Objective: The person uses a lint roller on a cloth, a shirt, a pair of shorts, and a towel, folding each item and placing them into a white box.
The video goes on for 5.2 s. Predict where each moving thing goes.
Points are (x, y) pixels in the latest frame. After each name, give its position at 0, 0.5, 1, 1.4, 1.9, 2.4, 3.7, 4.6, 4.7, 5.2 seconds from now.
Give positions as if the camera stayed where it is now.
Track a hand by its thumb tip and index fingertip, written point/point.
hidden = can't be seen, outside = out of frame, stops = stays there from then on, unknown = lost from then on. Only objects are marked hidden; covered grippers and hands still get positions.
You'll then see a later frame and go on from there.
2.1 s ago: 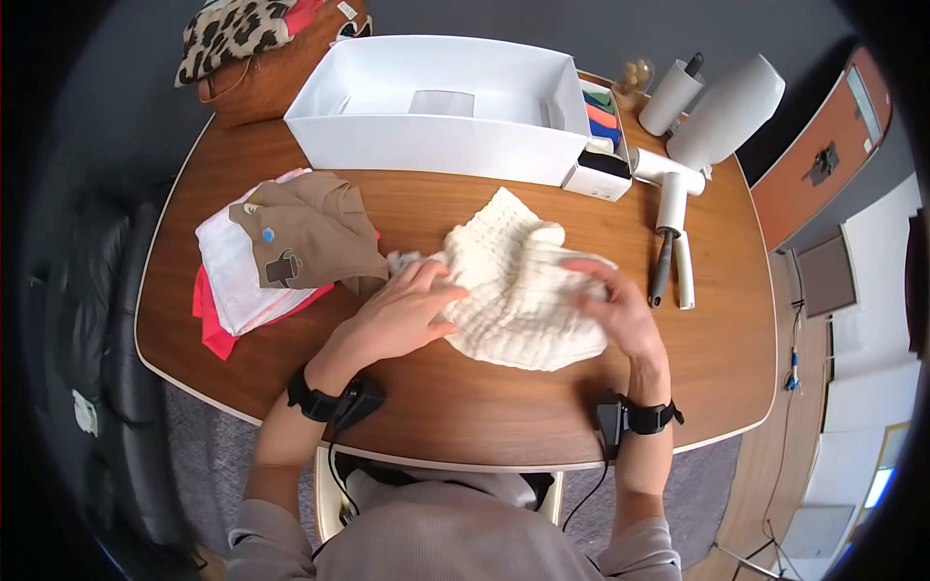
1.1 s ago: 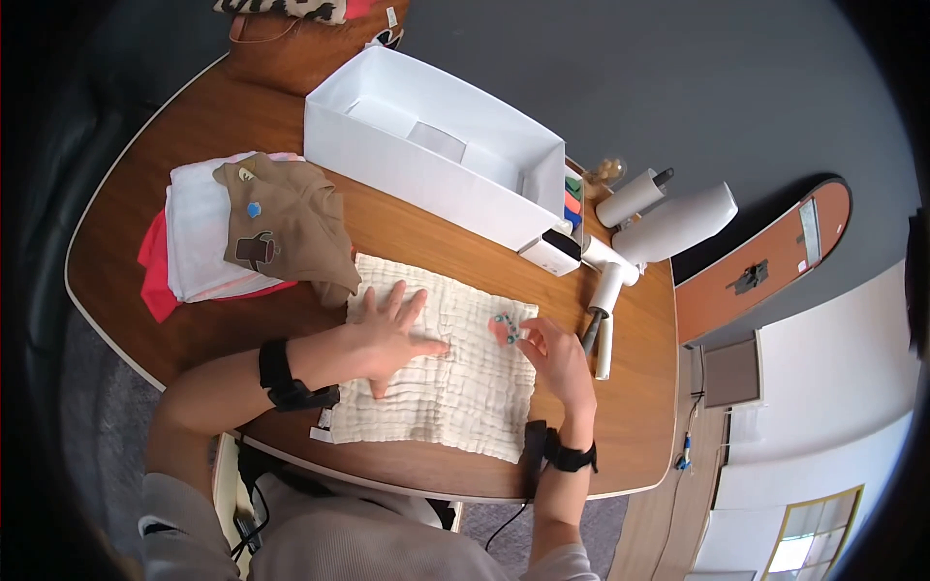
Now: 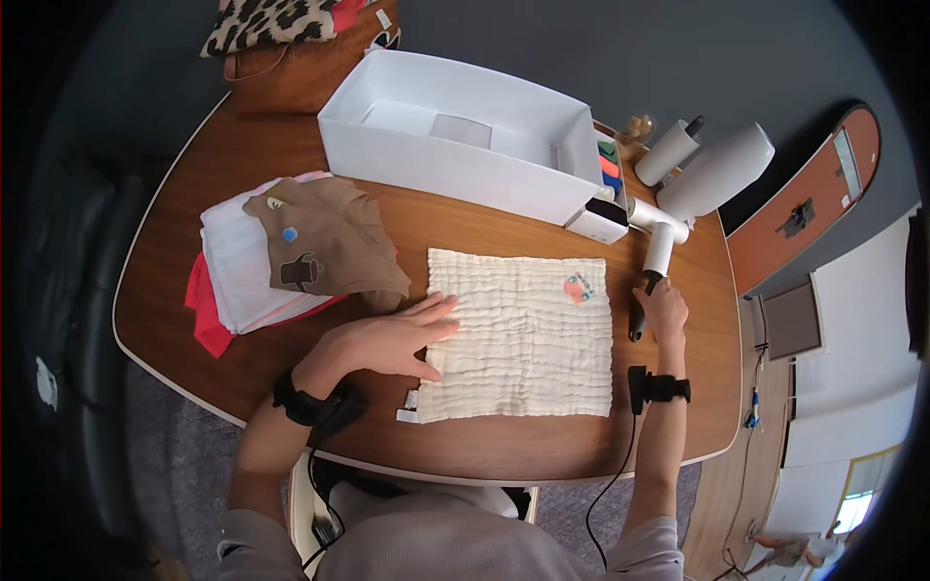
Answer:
lint roller with dark gray handle: (655, 264) (643, 258) (505, 296) (580, 284) (620, 294) (545, 327) (657, 290) (568, 262) (558, 274) (548, 270)
left hand: (433, 380)/(454, 324) (428, 375)/(453, 324) (428, 360)/(447, 312) (427, 359)/(444, 314) (428, 359)/(445, 315) (429, 361)/(448, 315) (431, 361)/(447, 315) (419, 371)/(454, 309) (417, 366)/(454, 312) (429, 386)/(461, 371)
right hand: (636, 290)/(659, 291) (632, 307)/(637, 303) (521, 344)/(536, 331) (584, 325)/(597, 318) (619, 330)/(628, 323) (559, 372)/(570, 366) (659, 328)/(651, 323) (583, 295)/(590, 300) (578, 305)/(576, 305) (567, 301)/(570, 307)

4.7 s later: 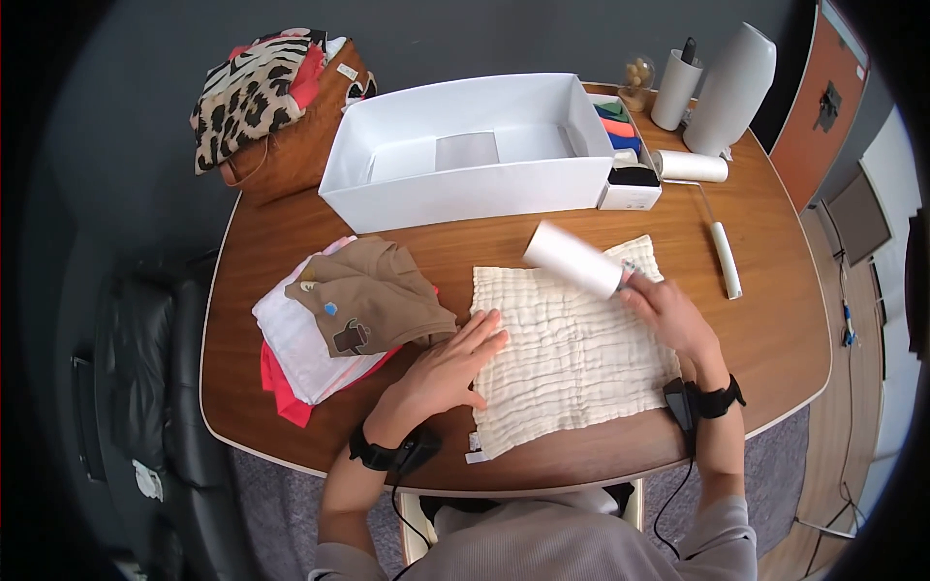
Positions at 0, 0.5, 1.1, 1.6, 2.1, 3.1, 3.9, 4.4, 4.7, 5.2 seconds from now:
cream muslin cloth with peach print: (573, 344) (572, 337) (562, 329) (569, 330) (568, 348) (565, 356) (576, 345) (582, 340) (558, 344) (565, 344)
lint roller with dark gray handle: (591, 269) (585, 265) (649, 249) (587, 261) (657, 249) (563, 306) (616, 264) (616, 263) (669, 247) (627, 264)
left hand: (481, 394)/(502, 334) (494, 412)/(522, 391) (490, 386)/(520, 370) (491, 414)/(523, 386) (490, 417)/(504, 400) (493, 417)/(492, 403) (512, 394)/(540, 362) (517, 381)/(520, 373) (521, 369)/(503, 339) (525, 369)/(540, 333)
right hand: (624, 293)/(625, 291) (616, 289)/(623, 292) (676, 277)/(684, 285) (614, 285)/(625, 290) (680, 278)/(688, 285) (603, 322)/(612, 324) (647, 297)/(654, 303) (635, 300)/(647, 301) (685, 281)/(694, 286) (652, 294)/(659, 301)

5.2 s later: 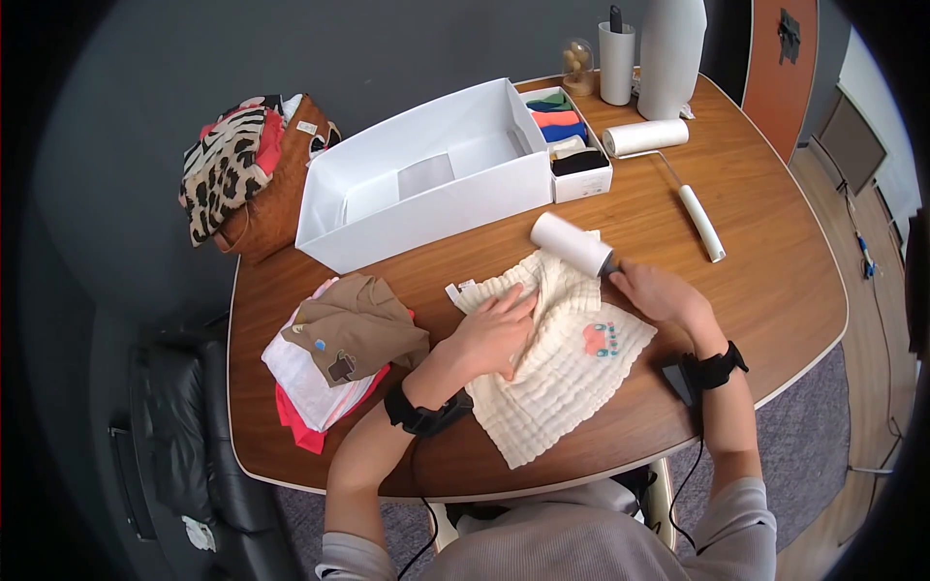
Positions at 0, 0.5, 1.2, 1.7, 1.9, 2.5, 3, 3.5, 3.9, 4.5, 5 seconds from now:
cream muslin cloth with peach print: (545, 341) (523, 331) (551, 358) (551, 349) (536, 344) (532, 347) (531, 346) (528, 346) (526, 346) (520, 342) (508, 339)
lint roller with dark gray handle: (586, 251) (584, 252) (604, 236) (573, 286) (601, 253) (573, 270) (583, 277) (633, 241) (585, 319) (663, 222) (590, 304)
left hand: (504, 371)/(514, 335) (561, 393)/(587, 350) (554, 432)/(586, 416) (492, 400)/(525, 348) (472, 345)/(508, 323) (528, 399)/(515, 318) (515, 404)/(525, 319) unknown
right hand: (616, 276)/(628, 281) (624, 273)/(634, 275) (635, 256)/(645, 262) (606, 294)/(612, 293) (633, 269)/(643, 274) (610, 292)/(620, 288) (623, 298)/(632, 299) (656, 267)/(669, 278) (619, 333)/(626, 335) (685, 249)/(691, 258) (618, 317)/(625, 321)

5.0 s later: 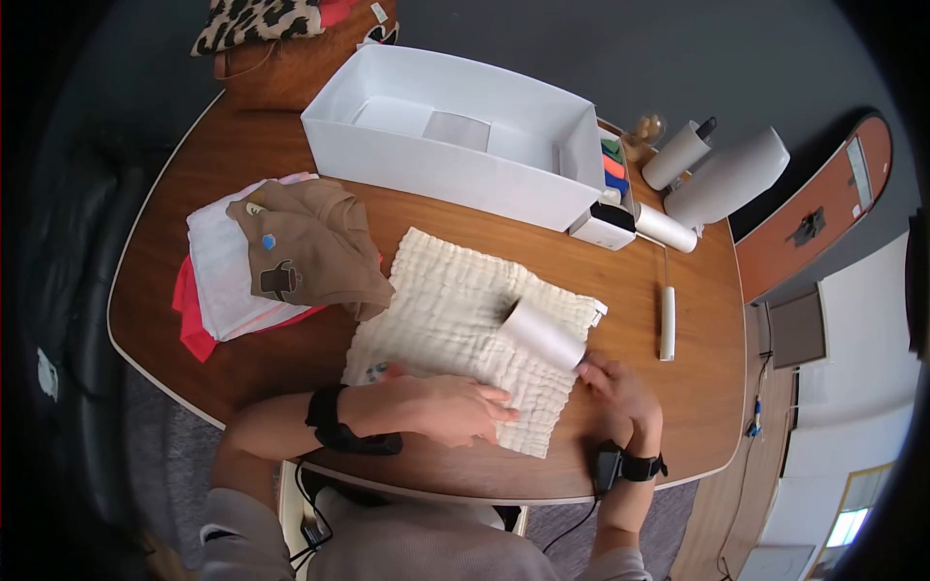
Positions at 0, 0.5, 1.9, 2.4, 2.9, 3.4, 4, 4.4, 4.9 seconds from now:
cream muslin cloth with peach print: (471, 337) (467, 349) (504, 390) (483, 358) (481, 357) (468, 348) (448, 338) (447, 336) (458, 364)
lint roller with dark gray handle: (558, 343) (589, 342) (611, 304) (581, 309) (632, 295) (551, 330) (537, 366) (584, 307) (525, 339)
left hand: (462, 444)/(492, 439) (468, 458)/(502, 440) (437, 417)/(485, 426) (452, 380)/(479, 359) (465, 421)/(468, 333) (418, 395)/(474, 314) (431, 399)/(431, 294) (428, 402)/(427, 294) (427, 434)/(475, 338)
right hand: (581, 368)/(579, 373) (611, 367)/(608, 377) (621, 340)/(623, 355) (597, 342)/(604, 350) (645, 329)/(647, 348) (575, 360)/(580, 362) (570, 384)/(574, 385) (599, 339)/(607, 350) (553, 367)/(561, 370)

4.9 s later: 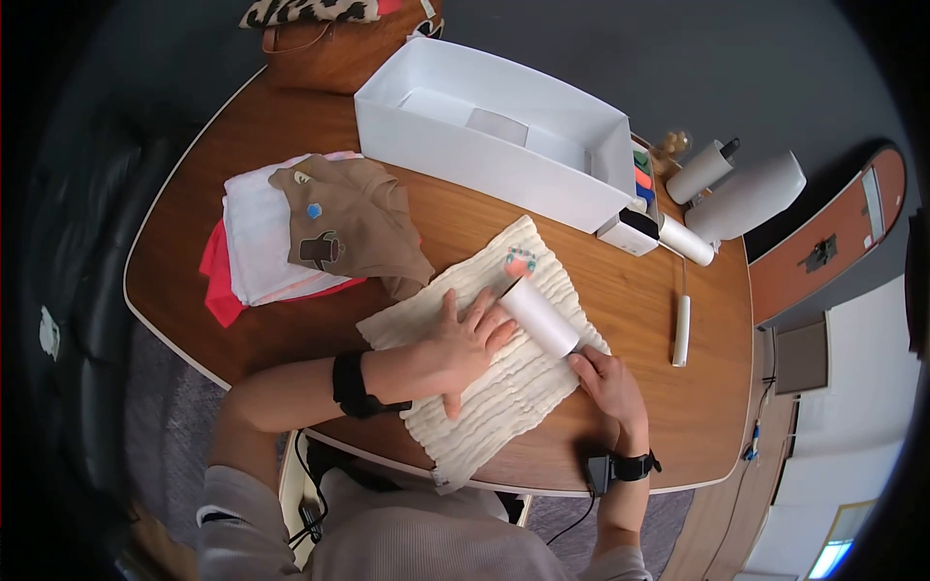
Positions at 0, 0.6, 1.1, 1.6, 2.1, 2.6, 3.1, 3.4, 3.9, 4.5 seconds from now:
cream muslin cloth with peach print: (485, 349) (514, 339) (512, 331) (507, 331) (508, 347) (516, 345) (522, 341) (514, 339) (511, 338) (514, 331)
lint roller with dark gray handle: (551, 330) (644, 300) (555, 324) (643, 298) (602, 300) (554, 335) (643, 311) (634, 305) (521, 341) (542, 357)
left hand: (449, 415)/(503, 325) (470, 355)/(547, 309) (420, 370)/(460, 300) (405, 374)/(463, 304) (410, 389)/(475, 327) (421, 385)/(484, 307) (423, 373)/(483, 293) (517, 318)/(504, 271) (577, 306)/(552, 283) (570, 276)/(553, 284)
right hand: (576, 358)/(582, 363) (649, 334)/(642, 352) (573, 357)/(583, 364) (646, 332)/(644, 343) (609, 334)/(615, 345) (581, 369)/(584, 375) (648, 343)/(646, 357) (644, 342)/(641, 350) (547, 372)/(558, 369) (573, 385)/(577, 385)

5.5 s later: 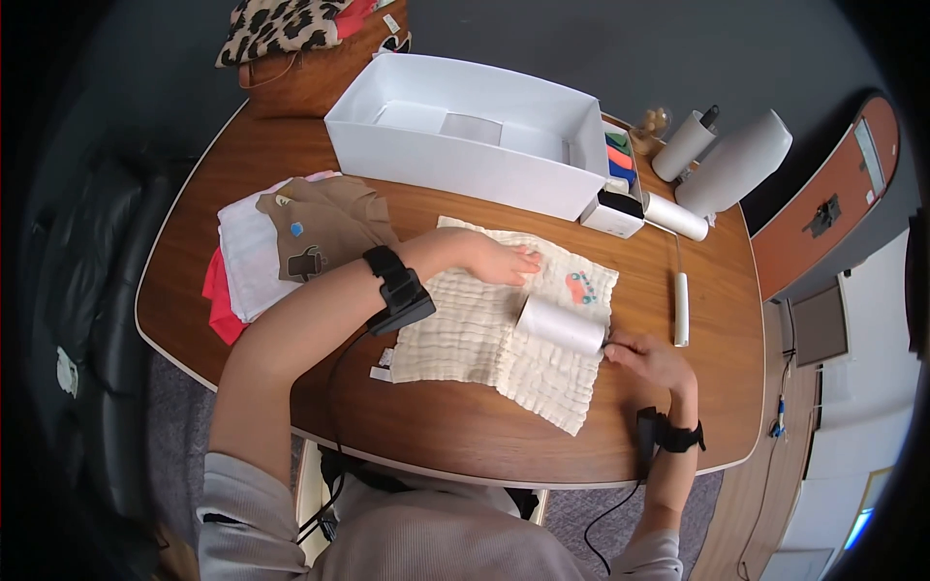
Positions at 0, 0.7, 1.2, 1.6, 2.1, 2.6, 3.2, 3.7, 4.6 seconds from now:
cream muslin cloth with peach print: (506, 315) (509, 315) (511, 316) (521, 328) (503, 350) (509, 368) (523, 379) stops
lint roller with dark gray handle: (577, 331) (610, 360) (600, 391) (676, 351) (514, 312) (576, 298) (621, 294) (584, 275) (662, 282)
left hand: (524, 295)/(535, 269) (487, 345)/(536, 268) (485, 351)/(544, 275) (479, 359)/(561, 316) (493, 408)/(525, 371) (478, 411)/(528, 394) (449, 430)/(497, 425) (448, 432)/(496, 425) (470, 299)/(476, 264)
right hand: (607, 349)/(609, 355) (637, 369)/(632, 380) (627, 392)/(632, 404) (676, 371)/(662, 378) (550, 337)/(552, 330) (603, 326)/(604, 344) (638, 330)/(635, 348) (606, 306)/(611, 313) (664, 316)/(672, 325)

